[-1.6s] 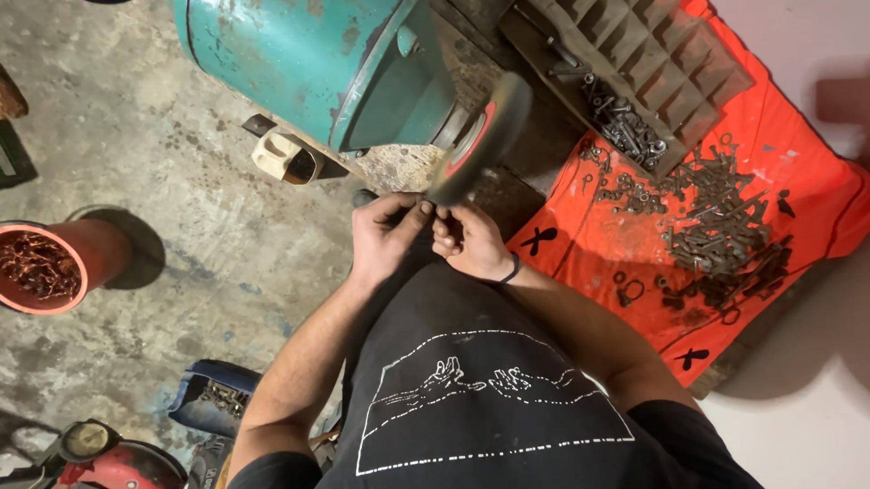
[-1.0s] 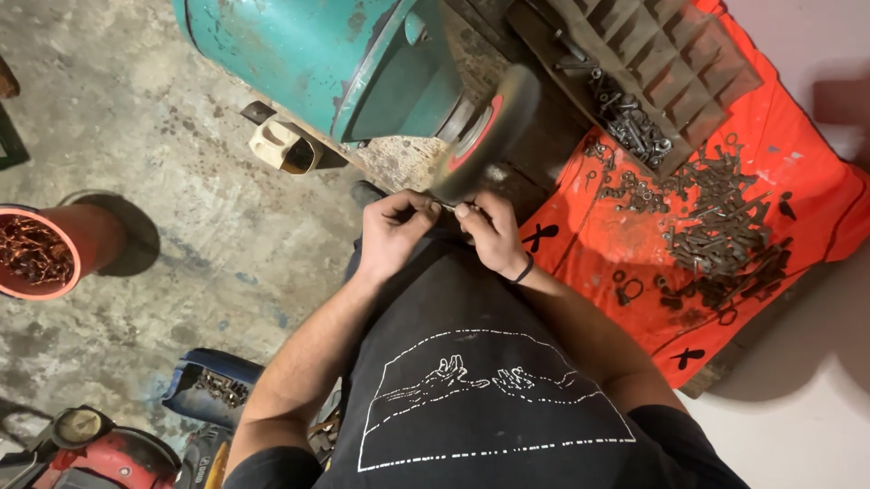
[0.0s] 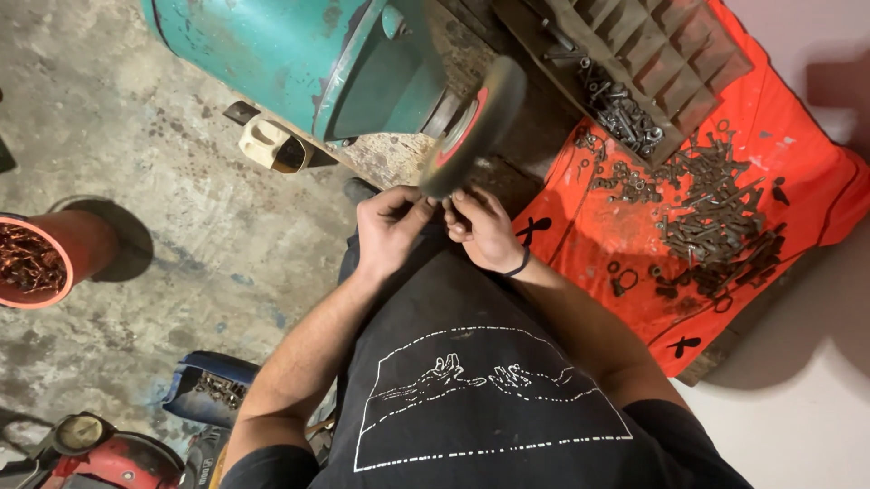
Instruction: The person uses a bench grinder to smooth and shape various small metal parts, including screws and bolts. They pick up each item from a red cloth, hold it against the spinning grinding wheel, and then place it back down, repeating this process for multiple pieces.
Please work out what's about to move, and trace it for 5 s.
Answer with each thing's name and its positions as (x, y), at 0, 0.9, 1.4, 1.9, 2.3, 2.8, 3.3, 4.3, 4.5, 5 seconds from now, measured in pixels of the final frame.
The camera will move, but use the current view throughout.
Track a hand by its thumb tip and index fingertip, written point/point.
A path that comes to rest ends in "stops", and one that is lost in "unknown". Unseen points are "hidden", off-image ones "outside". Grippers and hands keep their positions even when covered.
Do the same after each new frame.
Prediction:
right hand: (458, 194)/(452, 197) (460, 187)/(452, 209) (462, 186)/(454, 200) (463, 192)/(454, 210) (459, 197)/(448, 200) (462, 188)/(452, 203) (449, 183)/(441, 196) (439, 199)/(433, 204) (440, 198)/(431, 203) (437, 196)/(427, 197)

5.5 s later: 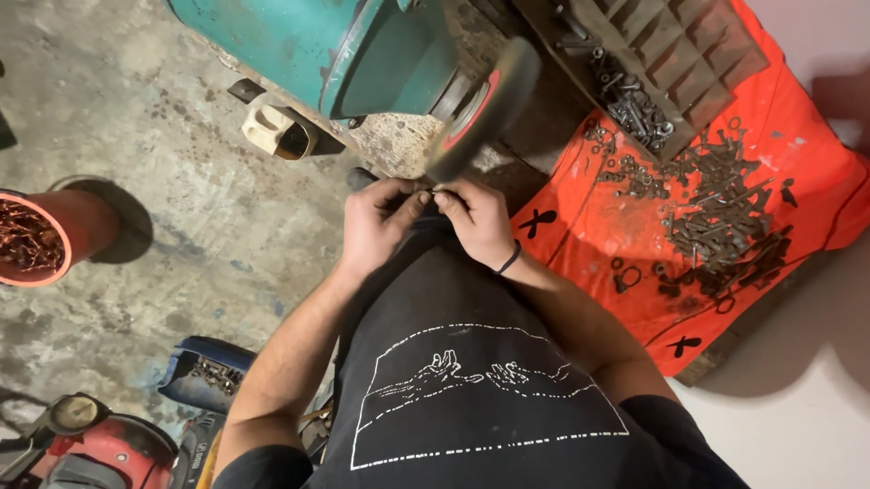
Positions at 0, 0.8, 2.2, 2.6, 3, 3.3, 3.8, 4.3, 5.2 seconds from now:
small metal bolt: (431, 192) (440, 189) (440, 195) (440, 194) (444, 207) (475, 231) (602, 145) hidden hidden
small rusty metal nut: hidden hidden hidden hidden hidden hidden hidden (647, 228) (649, 261)
left hand: (423, 196)/(418, 186) (433, 192)/(441, 191) (432, 200)/(439, 196) (434, 201)/(441, 201) (435, 209)/(440, 205) (471, 241)/(472, 237) (592, 149)/(598, 139) (570, 200)/(575, 190) (653, 278)/(668, 252)
right hand: (439, 194)/(439, 189) (449, 191)/(445, 189) (452, 198)/(447, 189) (451, 198)/(447, 202) (457, 209)/(451, 205) (485, 233)/(480, 226) (586, 253)/(580, 256) (643, 230)/(649, 220) (646, 278)/(648, 268)

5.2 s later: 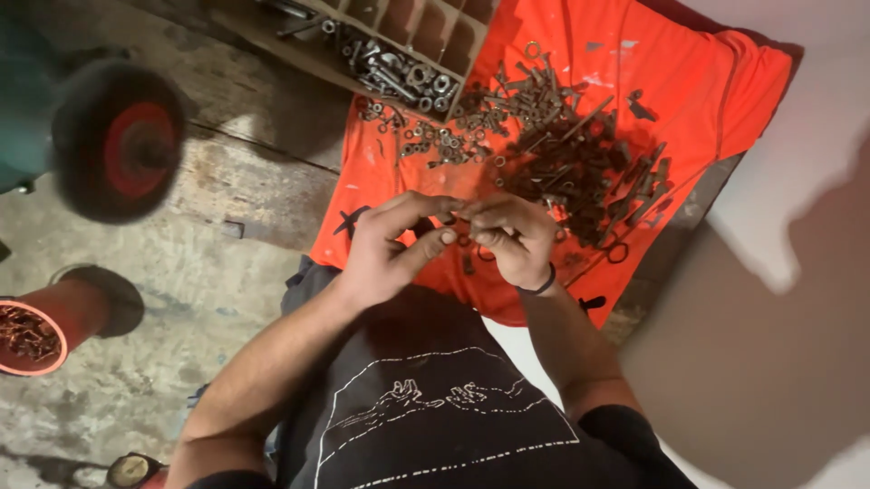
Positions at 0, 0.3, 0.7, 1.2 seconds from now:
small rusty metal nut: (457, 217) (442, 229) (426, 227) (443, 237)
left hand: (451, 237)/(453, 205) (434, 241)/(436, 219) (411, 243)/(409, 225) (433, 242)/(438, 227)
right hand: (477, 233)/(478, 221) (451, 232)/(457, 212) (435, 226)/(441, 208) (458, 239)/(463, 224)

